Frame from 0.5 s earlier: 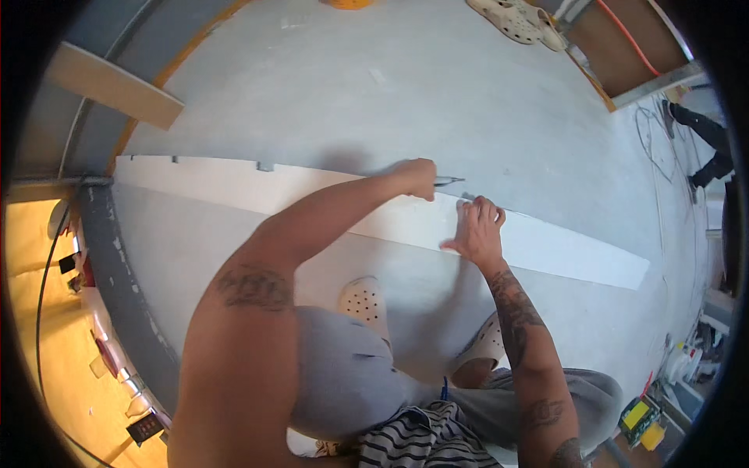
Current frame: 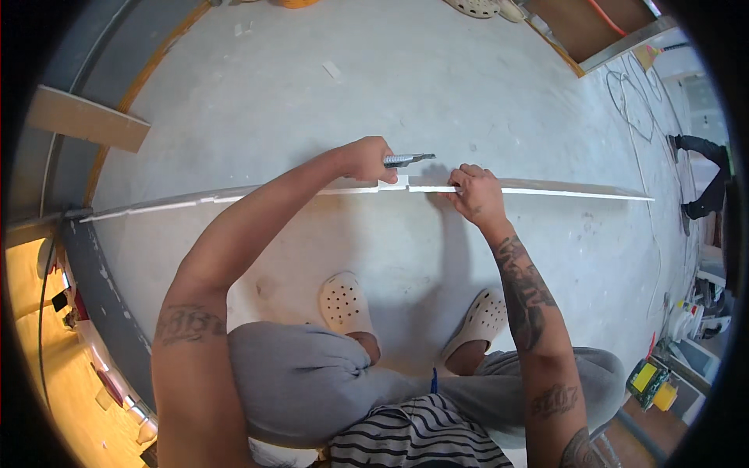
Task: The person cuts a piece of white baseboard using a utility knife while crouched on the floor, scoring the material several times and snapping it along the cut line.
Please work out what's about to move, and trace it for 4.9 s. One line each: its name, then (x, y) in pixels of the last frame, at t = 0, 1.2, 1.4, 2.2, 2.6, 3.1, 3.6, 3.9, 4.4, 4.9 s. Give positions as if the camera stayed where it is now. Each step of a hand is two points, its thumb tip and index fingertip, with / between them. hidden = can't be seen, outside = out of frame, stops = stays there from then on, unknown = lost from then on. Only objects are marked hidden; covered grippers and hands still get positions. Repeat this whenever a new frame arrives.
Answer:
long white baseboard: (404, 190) (403, 178) (405, 176) (391, 176) (389, 174) (388, 176) (391, 178) (388, 178) (391, 174) (404, 181)
silver utility knife: (404, 159) (379, 162) (365, 161) (356, 124) (355, 173) (375, 202) (378, 197) (374, 191) (363, 113) (354, 136)
small white board offcut: hidden (393, 173) (386, 171) (374, 155) (374, 155) (374, 155) (374, 155) (374, 155) (374, 155) hidden
left hand: (392, 178)/(385, 173) (379, 153)/(370, 158) (367, 150)/(357, 154) (353, 129)/(354, 133) (360, 199)/(351, 182) (387, 217)/(381, 224) (388, 206)/(371, 218) (387, 203)/(369, 213) (359, 134)/(344, 129) (355, 158)/(341, 151)
right hand: (443, 189)/(458, 184) (441, 178)/(453, 173) (440, 178)/(451, 174) (439, 177)/(452, 172) (441, 169)/(448, 164) (452, 175)/(460, 169) (451, 178)/(458, 172) (451, 179)/(457, 174) (452, 179)/(455, 173) (446, 186)/(446, 183)

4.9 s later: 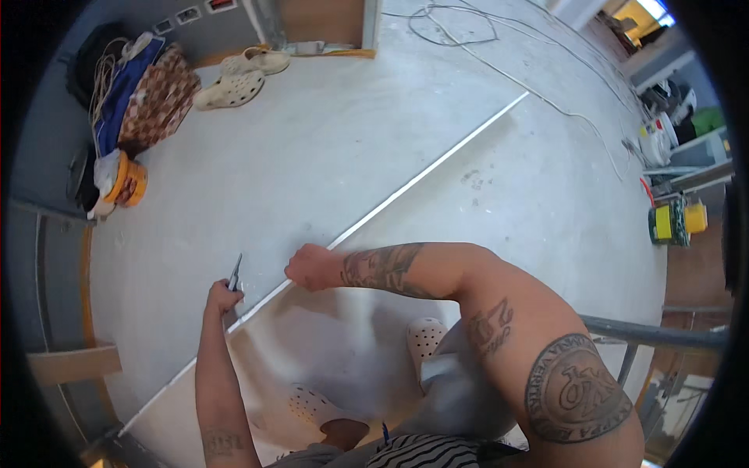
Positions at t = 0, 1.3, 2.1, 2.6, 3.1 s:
long white baseboard: (272, 300) (316, 238) (336, 200) (336, 200) (288, 244)
silver utility knife: (235, 276) (255, 270) (238, 262) (238, 263) (248, 266)
left hand: (247, 293)/(236, 292) (263, 281)/(257, 269) (249, 272)/(243, 268) (250, 273)/(244, 269) (278, 266)/(265, 259)
right hand: (306, 276)/(305, 274) (334, 207)/(330, 200) (299, 195)/(300, 192) (297, 196)/(299, 193) (341, 185)/(340, 183)

